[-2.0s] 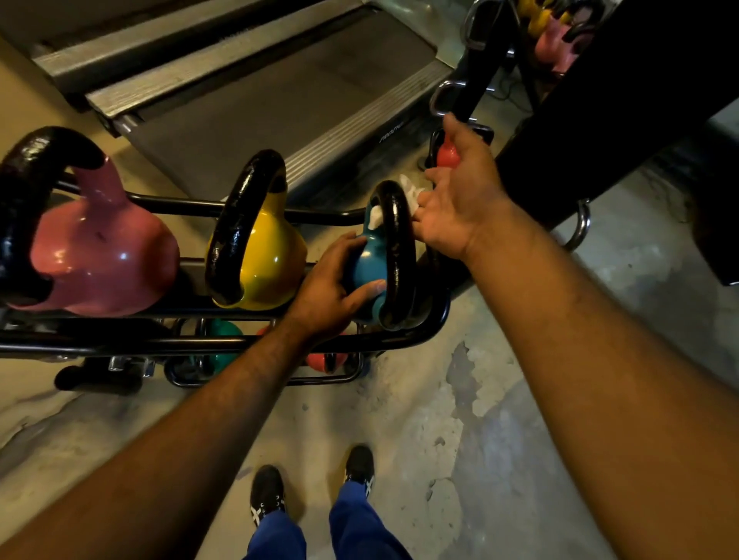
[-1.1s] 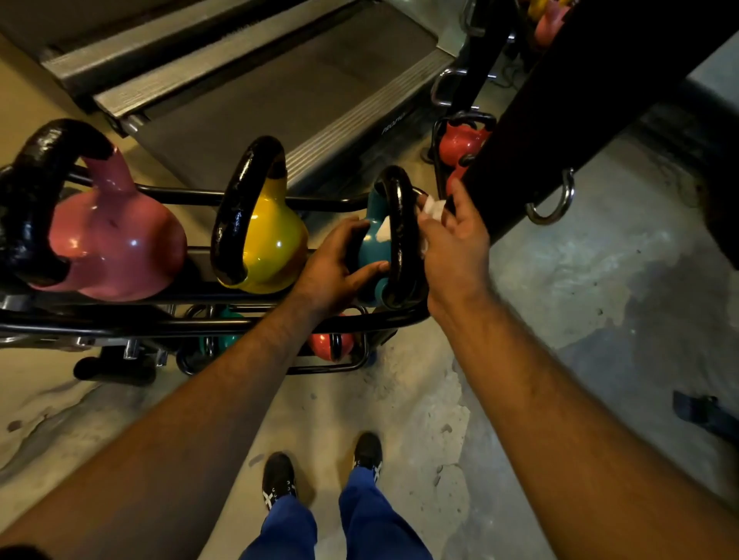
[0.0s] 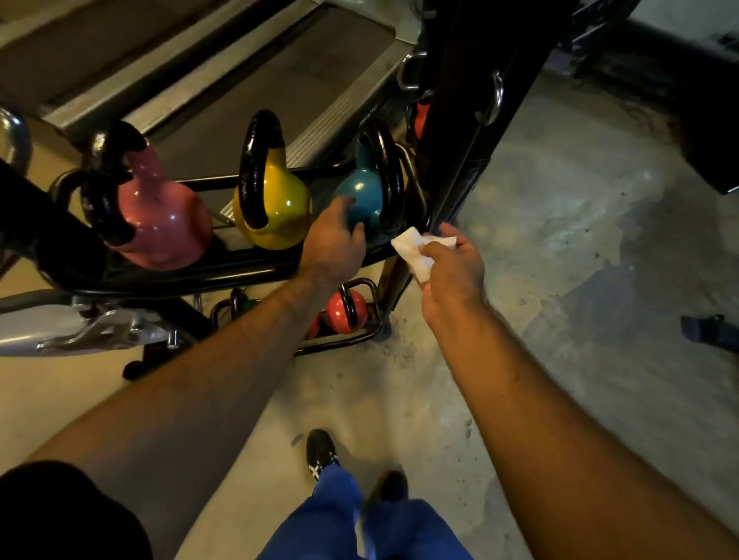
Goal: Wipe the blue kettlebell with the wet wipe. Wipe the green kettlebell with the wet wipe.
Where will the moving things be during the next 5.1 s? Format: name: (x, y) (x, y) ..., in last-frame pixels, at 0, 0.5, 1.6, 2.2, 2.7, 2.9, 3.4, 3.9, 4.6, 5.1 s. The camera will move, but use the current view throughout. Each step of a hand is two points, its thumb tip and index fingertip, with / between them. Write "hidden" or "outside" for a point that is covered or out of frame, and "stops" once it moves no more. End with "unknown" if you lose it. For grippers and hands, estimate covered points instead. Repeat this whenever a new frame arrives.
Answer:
white wet wipe: (418, 249) (358, 356) (251, 351) (250, 316) (240, 305) (235, 311) (229, 304) (231, 303) (229, 296) (236, 295)
left hand: (360, 224)/(352, 198) (295, 378)/(305, 365) (196, 363)/(192, 345) (225, 330)/(226, 318) (244, 326)/(245, 316) (246, 328)/(241, 311) (244, 328)/(239, 311) (244, 330)/(241, 315) (245, 330)/(245, 319) (247, 333)/(243, 324)
right hand: (419, 252)/(437, 228) (360, 354)/(356, 335) (249, 344)/(247, 343) (254, 314)/(248, 307) (249, 307)/(241, 295) (243, 315)/(231, 306) (229, 315)/(228, 297) (233, 322)/(231, 298) (233, 303)/(230, 289) (239, 311)/(239, 291)

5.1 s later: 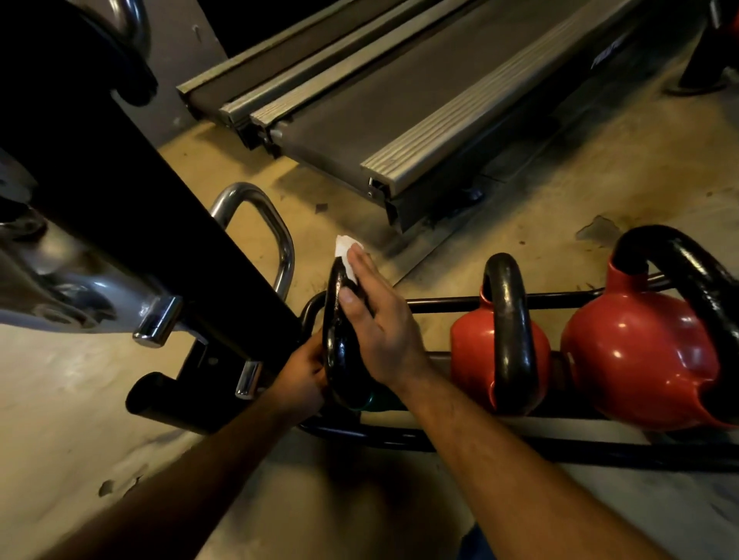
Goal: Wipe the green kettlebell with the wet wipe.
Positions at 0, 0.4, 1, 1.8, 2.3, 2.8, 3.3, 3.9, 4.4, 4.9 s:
white wet wipe: (345, 249) (359, 252) (361, 256) (322, 289) (312, 309) (328, 369) (333, 356) (323, 340) (331, 370) (307, 279)
left hand: (359, 360)/(356, 340) (356, 352)/(349, 329) (352, 353)/(350, 335) (354, 355)/(353, 324) (357, 360)/(355, 329) (348, 339)/(361, 322) (347, 324)/(361, 313) (355, 357)/(359, 324) (360, 353)/(352, 309) (364, 353)/(356, 305)
right hand: (342, 285)/(354, 249) (361, 258)/(361, 247) (350, 265)/(359, 241) (324, 331)/(323, 286) (316, 370)/(312, 317) (357, 436)/(333, 391) (361, 416)/(333, 377) (336, 379)/(330, 345) (329, 391)/(336, 372) (310, 327)/(332, 304)

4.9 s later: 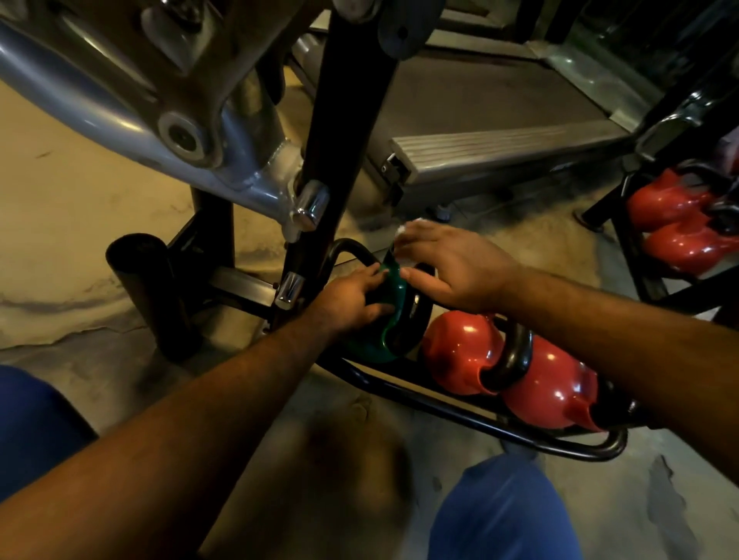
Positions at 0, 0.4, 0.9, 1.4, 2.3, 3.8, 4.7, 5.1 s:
white wet wipe: (402, 231) (398, 232) (393, 234) (388, 235) (397, 243) (393, 309) (416, 303) (467, 299)
left hand: (395, 309)/(393, 267) (394, 306)/(390, 263) (392, 305)/(381, 270) (392, 302)/(389, 260) (392, 305)/(389, 268) (384, 301)/(385, 270) (385, 302)/(379, 278) (386, 307)/(385, 267)
right hand: (402, 273)/(398, 259) (390, 257)/(396, 254) (363, 268)/(398, 249) (376, 252)/(403, 261) (420, 264)/(408, 259) (410, 360)/(393, 322) (438, 324)/(423, 309) (476, 310)/(477, 290)

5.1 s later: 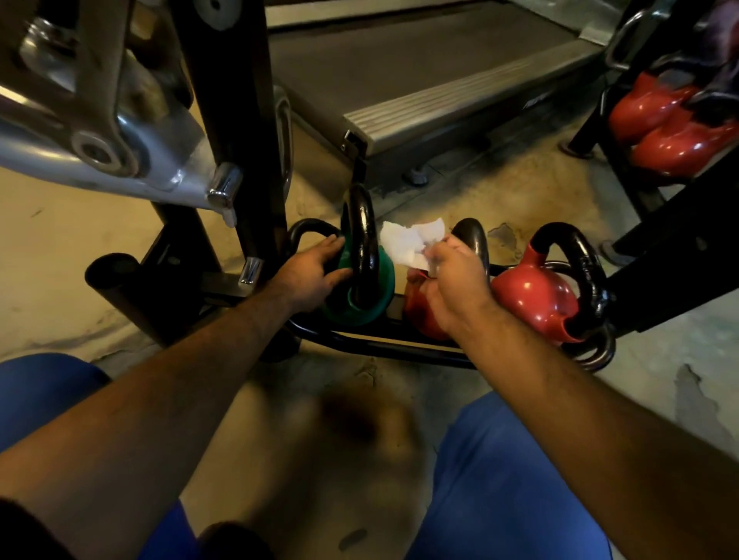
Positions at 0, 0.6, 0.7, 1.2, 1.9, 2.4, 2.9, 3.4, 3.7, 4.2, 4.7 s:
white wet wipe: (410, 242) (390, 259) (388, 255) (383, 259) (377, 250) (380, 274) (377, 276) (345, 278) (362, 276) (371, 255) (346, 205)
right hand: (422, 251)/(416, 232) (388, 272)/(385, 247) (382, 261)/(381, 244) (376, 244)/(363, 251) (406, 183)/(349, 235) (387, 249)/(352, 261) (393, 241)/(357, 247) (379, 292)/(360, 268) (381, 285)/(360, 265) (397, 215)/(363, 221) (380, 162)/(365, 194)

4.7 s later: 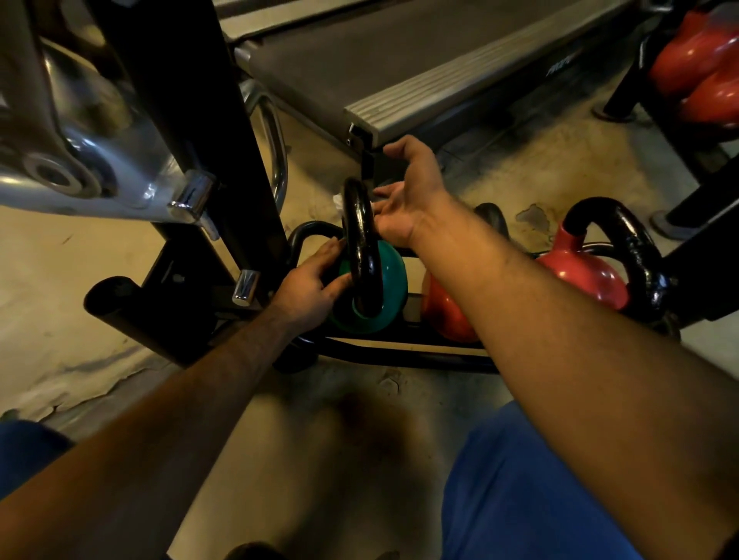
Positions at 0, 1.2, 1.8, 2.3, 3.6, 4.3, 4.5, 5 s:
white wet wipe: (342, 203) (371, 184) (369, 188) (380, 239) (351, 292) (415, 293) (428, 286) (510, 251)
left hand: (357, 272)/(347, 239) (352, 275)/(343, 236) (352, 273)/(343, 236) (357, 273)/(348, 237) (349, 276)/(346, 242) (339, 275)/(339, 250) (346, 267)/(349, 247) (439, 276)/(438, 256)
right hand: (373, 151)/(364, 189) (380, 99)/(359, 173) (399, 108)/(352, 166) (405, 173)/(359, 225) (382, 293)/(362, 278) (412, 282)/(400, 269) (430, 277)/(424, 265) (517, 248)/(508, 232)

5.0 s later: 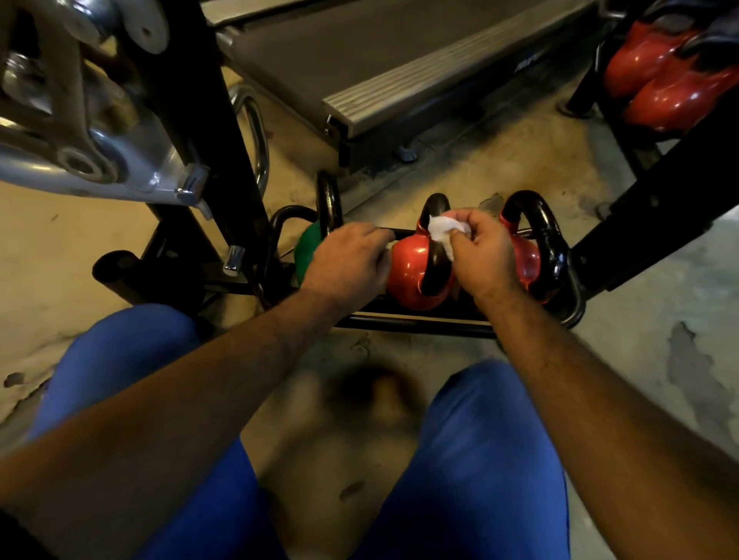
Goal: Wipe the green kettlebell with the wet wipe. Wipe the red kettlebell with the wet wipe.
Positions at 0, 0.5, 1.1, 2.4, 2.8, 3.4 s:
white wet wipe: (446, 232) (441, 211) (424, 221) (430, 187) (435, 192) (432, 194)
left hand: (388, 250)/(389, 235) (430, 237)/(429, 228) (422, 233)/(426, 231) (419, 242)/(424, 229) (413, 230)/(421, 237) (413, 235)/(427, 232)
right hand: (451, 229)/(444, 217) (451, 214)/(442, 206) (432, 232)/(417, 224) (450, 191)/(428, 191) (451, 199)/(434, 193) (450, 202)/(429, 200)

